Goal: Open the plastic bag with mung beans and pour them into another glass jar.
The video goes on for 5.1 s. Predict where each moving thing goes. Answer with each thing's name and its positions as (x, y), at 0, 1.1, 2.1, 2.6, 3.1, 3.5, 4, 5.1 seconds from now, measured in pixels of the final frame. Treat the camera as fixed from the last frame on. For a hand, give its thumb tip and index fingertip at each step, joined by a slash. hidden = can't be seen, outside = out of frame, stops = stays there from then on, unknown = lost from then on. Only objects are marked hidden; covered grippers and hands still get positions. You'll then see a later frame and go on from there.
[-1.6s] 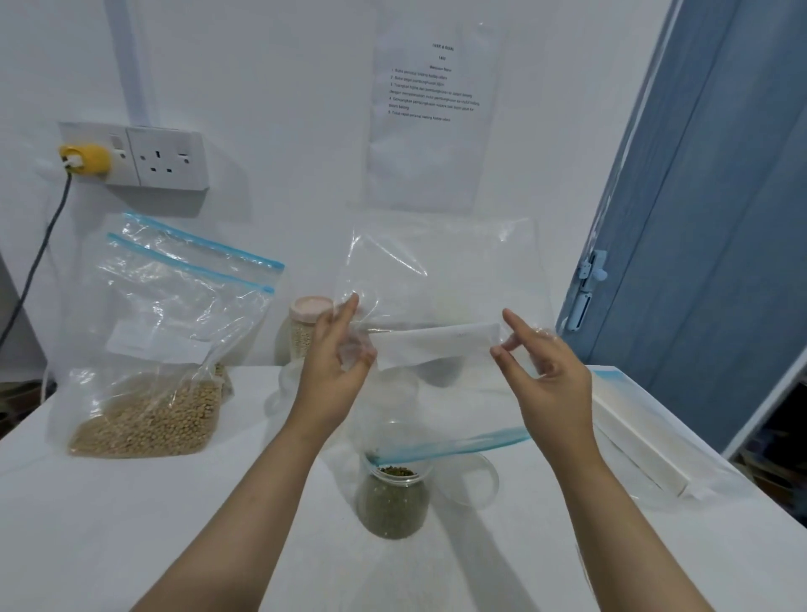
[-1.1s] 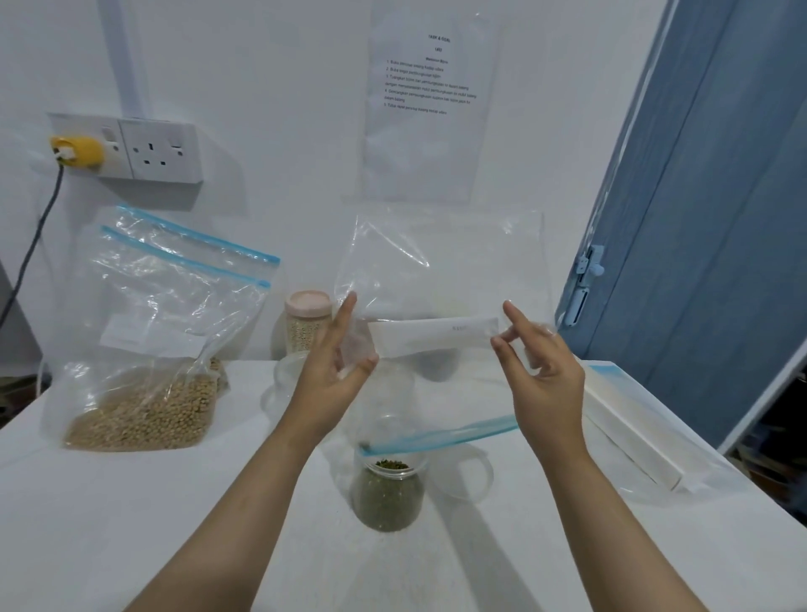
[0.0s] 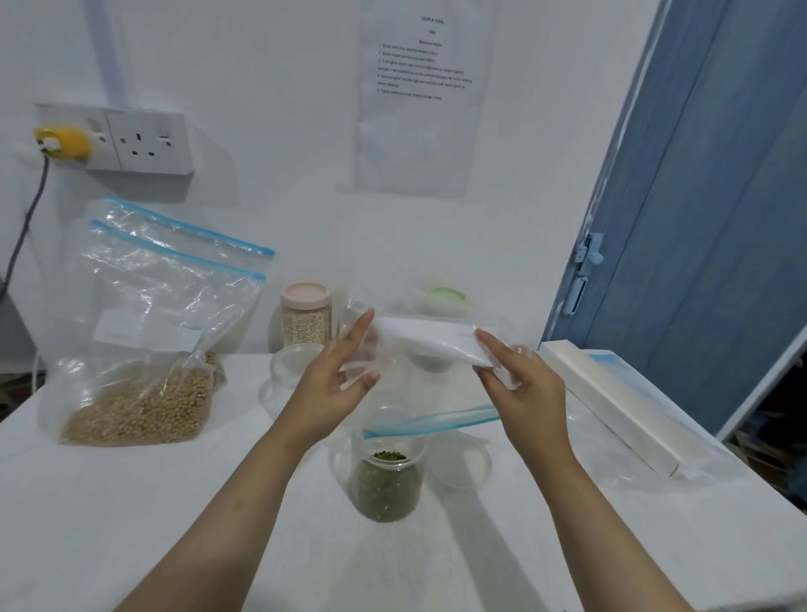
empty clear zip bag with blue seal: (431, 353) (425, 354) (432, 356) (443, 359) (510, 374) (535, 398) (551, 399) (547, 455)
left hand: (380, 368)/(375, 307) (380, 389)/(367, 319) (392, 402)/(384, 334) (393, 387)/(388, 340) (467, 350)/(461, 329) (474, 343)/(468, 334) (547, 340)/(504, 333) (515, 388)/(498, 336)
right hand: (480, 366)/(482, 328) (471, 350)/(476, 314) (486, 355)/(495, 315) (491, 358)/(507, 313) (604, 353)/(602, 319) (621, 360)/(620, 347) (622, 326)/(638, 287) (633, 434)/(648, 398)

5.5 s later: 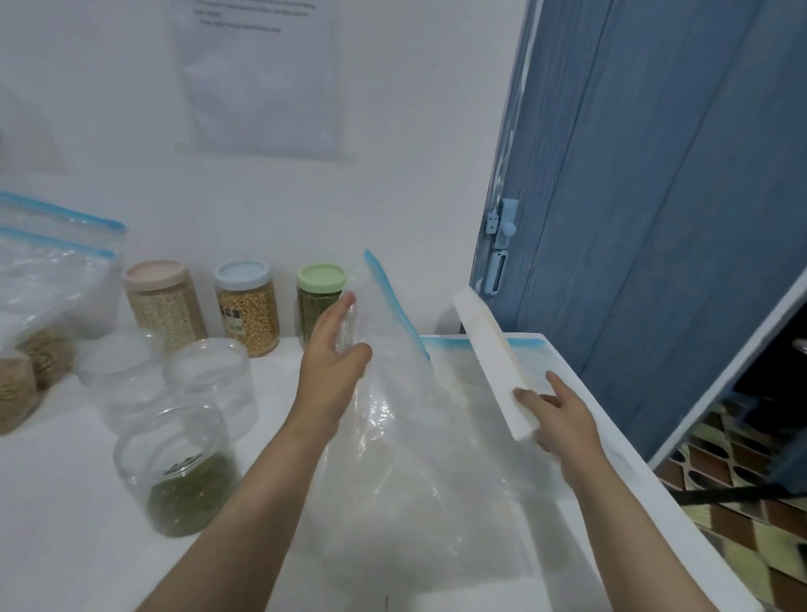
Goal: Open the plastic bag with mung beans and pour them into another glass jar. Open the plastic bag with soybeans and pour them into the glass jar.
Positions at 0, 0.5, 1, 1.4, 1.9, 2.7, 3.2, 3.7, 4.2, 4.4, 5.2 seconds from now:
empty clear zip bag with blue seal: (410, 448) (479, 394) (492, 438) (506, 459) (493, 447) (526, 413) stops
long white cardboard box: (499, 362) (533, 292) (541, 349) (523, 360) (498, 390) (511, 387) stops
clear jar with mung beans: (180, 469) (180, 469) (180, 469) (180, 469) (180, 469) (180, 469) (180, 469) (194, 467) (231, 473) (245, 476) (244, 478)
clear round lid: (296, 464) (296, 464) (296, 464) (296, 464) (296, 464) (296, 464) (291, 459) (252, 400) (225, 435) (240, 439) (239, 441)
left hand: (364, 348)/(352, 291) (450, 301)/(433, 246) (469, 372)/(440, 338) (525, 395)/(487, 376) (495, 437)/(464, 411) (409, 399)/(392, 362) (189, 409)/(191, 372) (129, 413)/(160, 400) (180, 429)/(192, 401) (187, 431)/(199, 404) (195, 450)/(194, 423)
right hand: (520, 388)/(550, 371) (557, 328)/(582, 293) (577, 380)/(595, 347) (560, 393)/(577, 358) (539, 430)/(566, 386) (476, 383)/(472, 347) (271, 468)/(295, 419) (228, 424)/(257, 391) (211, 422)/(260, 377) (250, 424)/(253, 404) (257, 426)/(262, 425)

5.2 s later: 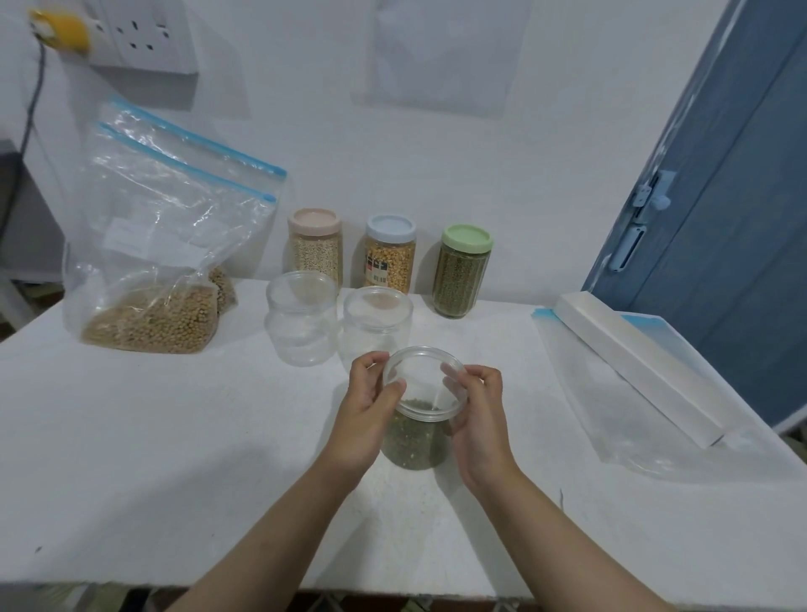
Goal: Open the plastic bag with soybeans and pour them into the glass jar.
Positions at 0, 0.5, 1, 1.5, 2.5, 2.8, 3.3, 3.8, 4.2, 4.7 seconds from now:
clear jar with mung beans: (419, 416) (417, 416) (424, 413) (469, 373) (469, 325) stops
clear round lid: (425, 382) (425, 382) (432, 381) (478, 341) (474, 300) stops
empty clear jar: (376, 324) (376, 324) (376, 324) (376, 324) (376, 324) (382, 334) (391, 368) (406, 404) stops
clear round lid: (377, 307) (377, 307) (377, 307) (377, 307) (381, 305) (382, 304) (395, 341) (408, 376) stops
left hand: (399, 384)/(394, 361) (400, 369)/(403, 347) (412, 370)/(409, 341) (462, 329)/(450, 309) (396, 284)/(396, 252) (379, 312)/(363, 288) (400, 350)/(360, 318) (387, 377)/(386, 353) (414, 385)/(380, 339) (407, 411)/(383, 348)
right hand: (449, 370)/(457, 370) (453, 370)/(458, 362) (462, 374)/(463, 364) (506, 336)/(506, 326) (437, 275)/(439, 257) (398, 304)/(401, 286) (420, 335)/(425, 313) (438, 374)/(434, 357) (436, 357)/(438, 354) (434, 387)/(446, 360)

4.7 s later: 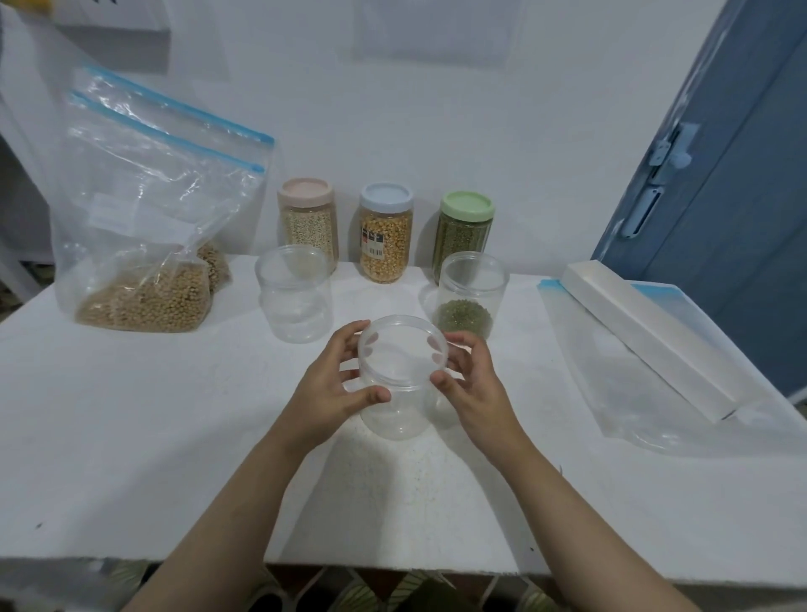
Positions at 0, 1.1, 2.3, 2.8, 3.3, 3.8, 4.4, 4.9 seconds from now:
empty clear jar: (401, 379) (408, 381) (411, 382) (412, 383) (416, 370) (408, 356) (398, 359) (398, 359)
clear round lid: (402, 350) (411, 350) (414, 352) (420, 349) (510, 356) (482, 377) (494, 377) (504, 377)
left hand: (397, 389)/(374, 324) (407, 395)/(383, 331) (410, 393)/(386, 328) (413, 393)/(385, 321) (427, 379)/(379, 325) (431, 357)/(368, 316) (210, 233)/(165, 202) (92, 233)/(60, 205)
right hand: (427, 365)/(441, 336) (443, 370)/(455, 341) (432, 379)/(445, 331) (432, 375)/(447, 317) (514, 372)/(545, 347) (486, 400)/(521, 370) (343, 236)/(351, 210) (144, 226)/(188, 208)

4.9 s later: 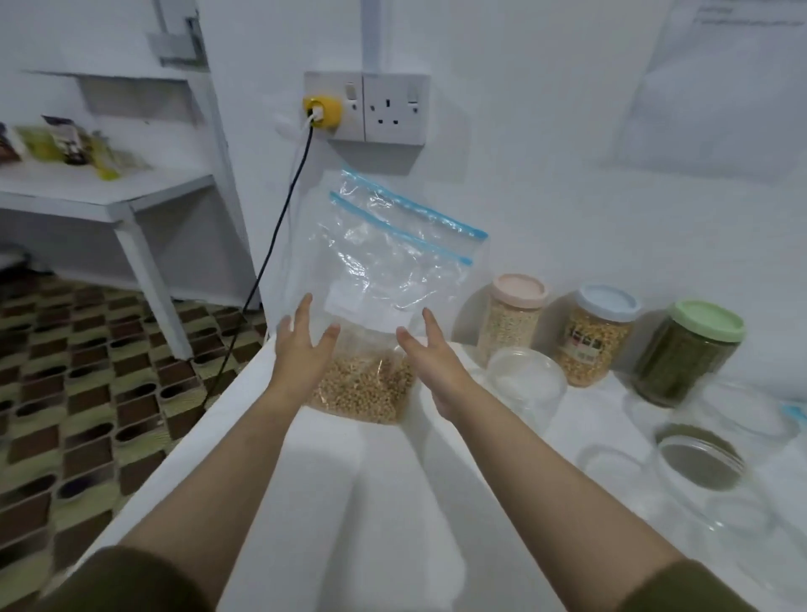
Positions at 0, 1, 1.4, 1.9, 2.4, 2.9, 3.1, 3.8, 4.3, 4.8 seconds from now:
zip bag of soybeans: (375, 315) (397, 395) (465, 473) (495, 526) (497, 544) (502, 536) (483, 523) (485, 478) (483, 473) (485, 480)
left hand: (335, 322)/(308, 292) (346, 387)/(305, 336) (385, 449)/(327, 379) (475, 459)/(456, 388) (692, 422)/(710, 405) (683, 414)/(692, 422) (590, 366)/(598, 370) (417, 298)/(423, 300) (408, 304)/(412, 304) (471, 279)/(478, 276)
right hand: (397, 325)/(422, 304) (443, 396)/(477, 339) (549, 496)/(619, 416) (660, 411)/(716, 336) (707, 438)/(733, 415) (692, 431)/(717, 403) (653, 392)/(663, 363) (678, 360)/(691, 347) (672, 376)/(678, 365) (585, 392)/(604, 361)

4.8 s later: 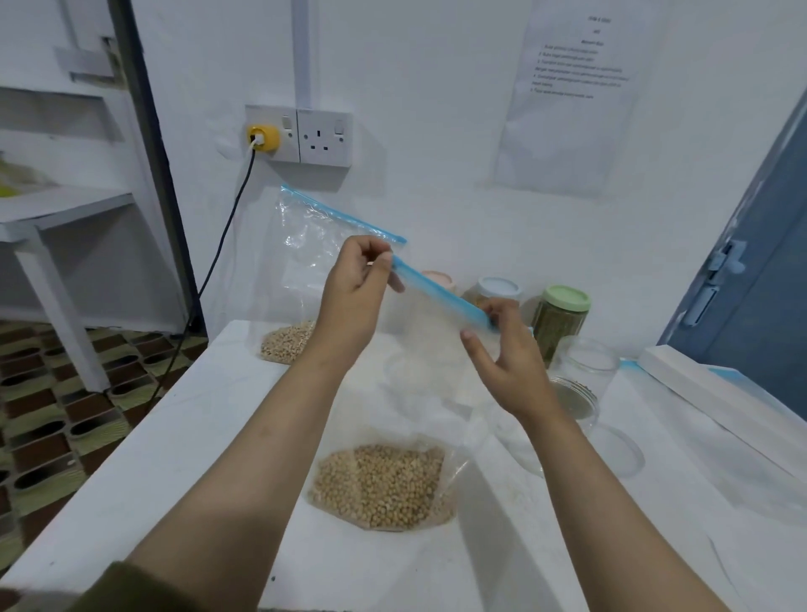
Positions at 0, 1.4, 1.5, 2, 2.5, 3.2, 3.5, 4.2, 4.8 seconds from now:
zip bag of soybeans: (403, 397) (373, 376) (372, 379) (378, 375) (388, 385) (387, 380) (400, 375) (468, 289) (491, 291)
left hand: (385, 255)/(389, 252) (369, 337)/(350, 289) (371, 341)/(352, 293) (367, 348)/(352, 299) (326, 369)/(283, 326) (318, 375)/(280, 329) (336, 357)/(289, 310) (402, 235)/(355, 188) (443, 215)/(398, 164)
right hand: (466, 331)/(477, 309) (460, 357)/(467, 313) (457, 353)/(459, 314) (435, 329)/(452, 282) (458, 358)/(483, 309) (466, 350)/(484, 307) (479, 344)/(500, 299) (564, 272)/(585, 233) (582, 295)/(608, 255)

